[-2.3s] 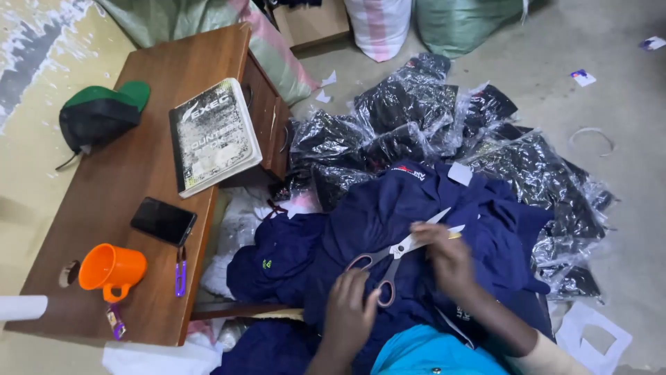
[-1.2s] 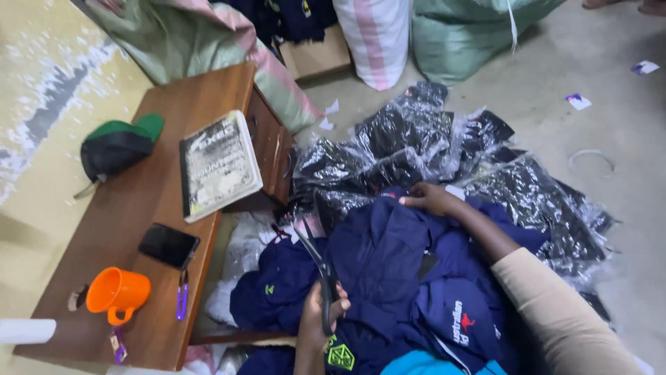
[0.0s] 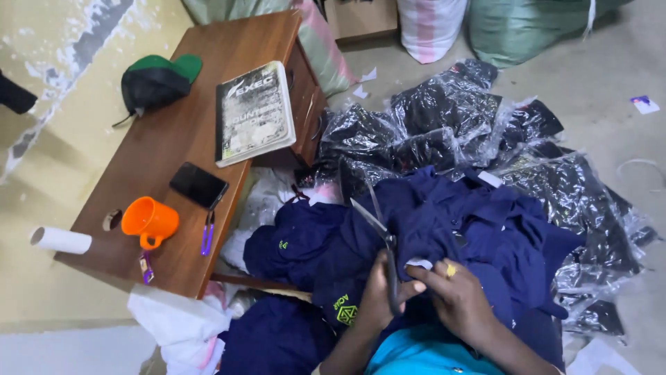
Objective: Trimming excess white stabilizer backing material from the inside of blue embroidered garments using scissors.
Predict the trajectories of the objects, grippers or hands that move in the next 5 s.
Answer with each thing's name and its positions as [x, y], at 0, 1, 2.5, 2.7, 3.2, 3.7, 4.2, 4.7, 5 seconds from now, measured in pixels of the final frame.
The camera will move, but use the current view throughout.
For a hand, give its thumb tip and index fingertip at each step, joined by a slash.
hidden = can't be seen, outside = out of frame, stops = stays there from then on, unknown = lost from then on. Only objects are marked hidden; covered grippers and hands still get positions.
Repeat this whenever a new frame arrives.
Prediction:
large black-handled scissors: [389, 240] [378, 236] [400, 236] [406, 236] [407, 236] [440, 255] [430, 318] [439, 304] [442, 301]
navy embroidered polo shirt: [390, 250] [403, 255] [405, 248] [402, 248] [399, 243] [401, 248] [417, 248] [395, 251] [393, 247]
white stabilizer backing piece: [418, 265] [446, 261] [457, 268] [472, 258] [462, 260] [475, 260] [529, 226] [514, 239] [507, 242]
left hand: [422, 288]/[407, 263] [422, 275]/[398, 246] [428, 268]/[410, 247] [425, 263]/[414, 252] [427, 266]/[413, 251] [449, 301]/[441, 267] [403, 352]/[398, 335] [419, 342]/[412, 325] [426, 337]/[416, 306]
right hand: [436, 293]/[411, 271] [446, 272]/[447, 242] [480, 254]/[474, 250] [505, 251]/[512, 240] [501, 259]/[530, 251] [472, 269]/[456, 264] [529, 232]/[515, 220] [503, 261]/[497, 261] [495, 265]/[489, 261]

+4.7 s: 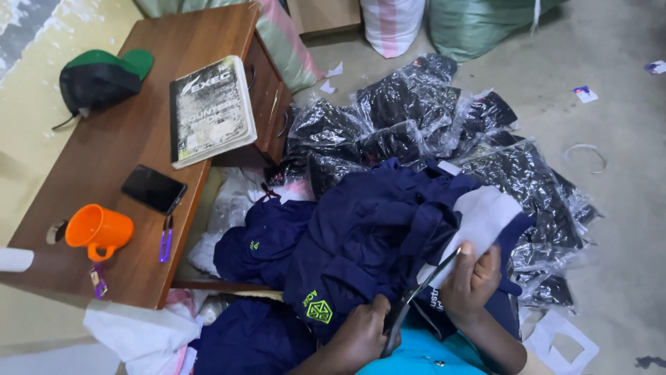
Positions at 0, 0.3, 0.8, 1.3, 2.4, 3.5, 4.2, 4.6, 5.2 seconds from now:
large black-handled scissors: [411, 295] [414, 292] [419, 289] [420, 279] [402, 286] [392, 277] [407, 292] [409, 288] [411, 283]
navy embroidered polo shirt: [364, 245] [365, 242] [362, 243] [361, 245] [370, 239] [380, 227] [372, 241] stops
white stabilizer backing piece: [477, 226] [471, 229] [461, 239] [452, 245] [483, 252] [457, 258] [483, 247] [466, 266] [424, 289]
left hand: [394, 333]/[387, 317] [401, 328]/[390, 298] [410, 328]/[401, 314] [417, 315]/[400, 304] [378, 324]/[377, 291] [351, 288]/[353, 279] [385, 328]/[380, 307] [388, 326]/[383, 299] [394, 335]/[381, 327]
right hand: [467, 248]/[462, 248] [461, 253]/[455, 249] [451, 268]/[452, 268] [446, 272]/[448, 270] [493, 265]/[485, 269] [481, 247]/[460, 243] [477, 273]/[474, 276] [452, 294]/[448, 293] [429, 295]/[434, 263]

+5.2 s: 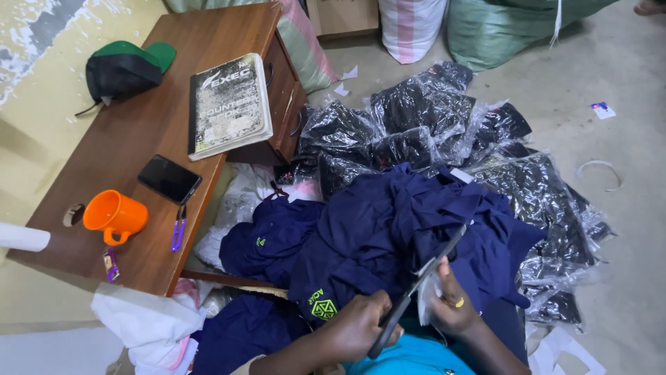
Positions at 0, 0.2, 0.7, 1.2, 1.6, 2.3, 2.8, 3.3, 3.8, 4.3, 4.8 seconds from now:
large black-handled scissors: [418, 283] [398, 246] [343, 219] [371, 221] [395, 222] [379, 214] [364, 226] [422, 173] [421, 217] [433, 208] [440, 225]
navy embroidered polo shirt: [375, 242] [369, 241] [357, 246] [240, 336] hidden hidden hidden hidden hidden hidden hidden
navy embroidered polo shirt: hidden hidden [399, 225] [399, 225] [399, 225] [412, 222] [408, 233] [422, 218] [394, 229] stops
white stabilizer backing piece: [429, 292] [424, 293] [510, 273] [471, 247] hidden hidden hidden hidden hidden [478, 297] [468, 289]
left hand: [398, 333]/[385, 325] [403, 282]/[387, 258] [347, 249]/[334, 219] [164, 354]/[145, 320] [400, 257]/[376, 244] [385, 245]/[367, 228] [376, 241]/[365, 228] [429, 203]/[418, 184] [422, 248]/[417, 231] [455, 255]/[432, 233] [452, 263]/[440, 237]
right hand: [433, 299]/[440, 267] [434, 287]/[443, 260] [516, 266]/[523, 254] [476, 244]/[463, 241] [459, 234]/[467, 224] [395, 324]/[388, 316] [462, 213]/[467, 204] [490, 231]/[495, 211] [436, 286]/[451, 276] [476, 270]/[470, 262] [491, 263]/[486, 261]

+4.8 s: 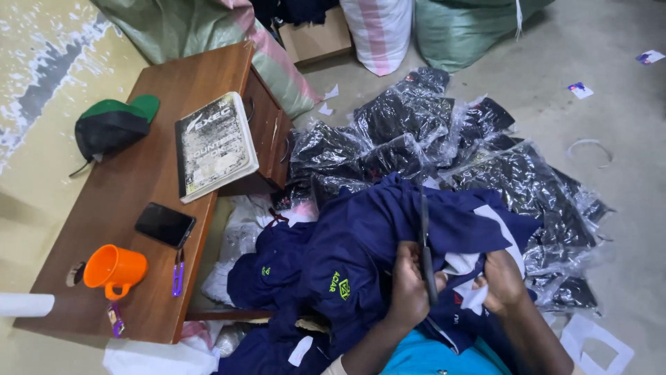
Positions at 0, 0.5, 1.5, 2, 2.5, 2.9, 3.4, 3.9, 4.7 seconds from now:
large black-handled scissors: [426, 240] [417, 218] [371, 209] [331, 227] [344, 221] [427, 240] [383, 245] [415, 333] [416, 300]
navy embroidered polo shirt: [380, 245] [379, 249] [382, 249] [371, 258] [366, 254] [359, 244] [376, 242] [389, 247] [374, 243]
white stabilizer backing piece: [471, 297] [467, 297] [474, 289] [469, 258] [460, 290] [459, 293] [458, 297] [499, 284] hidden
white stabilizer backing piece: [461, 262] [459, 263] [449, 231] [401, 214] [414, 234] [418, 227] [449, 246] [492, 234] [476, 256]
left hand: [442, 277]/[427, 252] [434, 251]/[419, 240] [415, 255]/[409, 236] [391, 244]/[373, 230] [390, 247]/[370, 243] [399, 260]/[395, 250] [404, 291]/[398, 266] [369, 365]/[370, 354] [393, 340]/[390, 316]
right hand: [490, 267]/[484, 266] [453, 275]/[446, 275] [456, 262]/[449, 254] [447, 255]/[453, 237] [449, 256]/[438, 257] [449, 260]/[444, 261] [445, 263]/[443, 278] [483, 252]/[481, 256] [465, 289]/[493, 295]

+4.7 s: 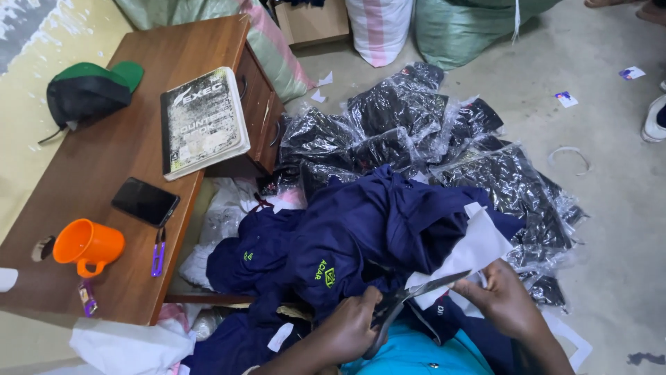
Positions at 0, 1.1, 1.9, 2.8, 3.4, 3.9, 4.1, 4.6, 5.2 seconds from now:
large black-handled scissors: [406, 294] [407, 284] [399, 288] [416, 285] [394, 280] [400, 298] [396, 302] [398, 297] [373, 285]
white stabilizer backing piece: [468, 253] [436, 273] [496, 264] [482, 268] [494, 263] [473, 258] [470, 260] [454, 275] [434, 285]
left hand: [381, 332]/[379, 308] [386, 321]/[381, 302] [364, 315]/[368, 291] [384, 311]/[380, 297] [356, 304]/[359, 281] [371, 342]/[369, 316] [368, 340]/[364, 323] [369, 335]/[365, 319] [340, 314]/[338, 295]
right hand: [455, 285]/[481, 291] [446, 280]/[437, 277] [493, 267]/[486, 259] [478, 284]/[476, 280] [505, 255]/[489, 258] [470, 286]/[473, 297] [464, 289]/[473, 309] [445, 309]/[455, 328] [450, 296]/[448, 269]

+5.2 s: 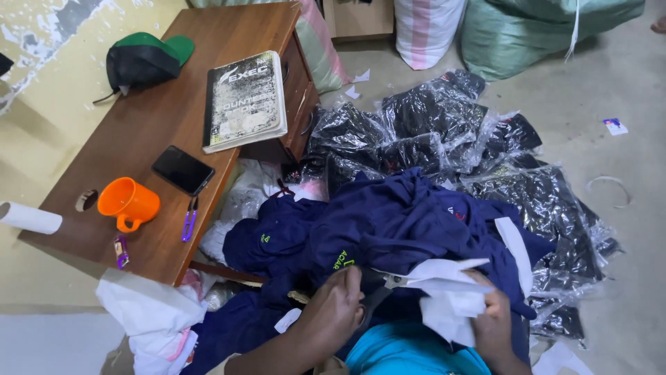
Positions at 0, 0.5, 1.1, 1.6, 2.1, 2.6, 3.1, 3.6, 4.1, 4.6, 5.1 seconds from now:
large black-handled scissors: [393, 280] [388, 291] [379, 309] [384, 306] [406, 226] [365, 204] [346, 207] [327, 211] [377, 233] [386, 219] [422, 239]
navy embroidered polo shirt: [390, 229] [392, 235] [395, 235] [394, 234] [396, 236] [379, 250] hidden hidden hidden hidden hidden
navy embroidered polo shirt: hidden hidden hidden hidden hidden [457, 224] [457, 224] [457, 224] [455, 172] [458, 183] [476, 211]
white stabilizer backing piece: [452, 292] [457, 303] [474, 308] [457, 310] [459, 291] [480, 305] [550, 236] [455, 160] hidden hidden hidden
left hand: [357, 304]/[358, 285] [347, 315]/[349, 291] [340, 341]/[345, 315] [354, 335]/[349, 322] [413, 265]/[385, 228] [376, 236]/[364, 210] unknown
right hand: [467, 304]/[468, 278] [455, 296]/[452, 287] [465, 313]/[459, 278] [444, 315]/[445, 291] [458, 285]/[448, 272] [492, 296]/[474, 288] [559, 227]/[551, 217] [478, 145]/[480, 143] [471, 213]/[473, 219] [439, 249]/[421, 237] [438, 227]/[428, 228]

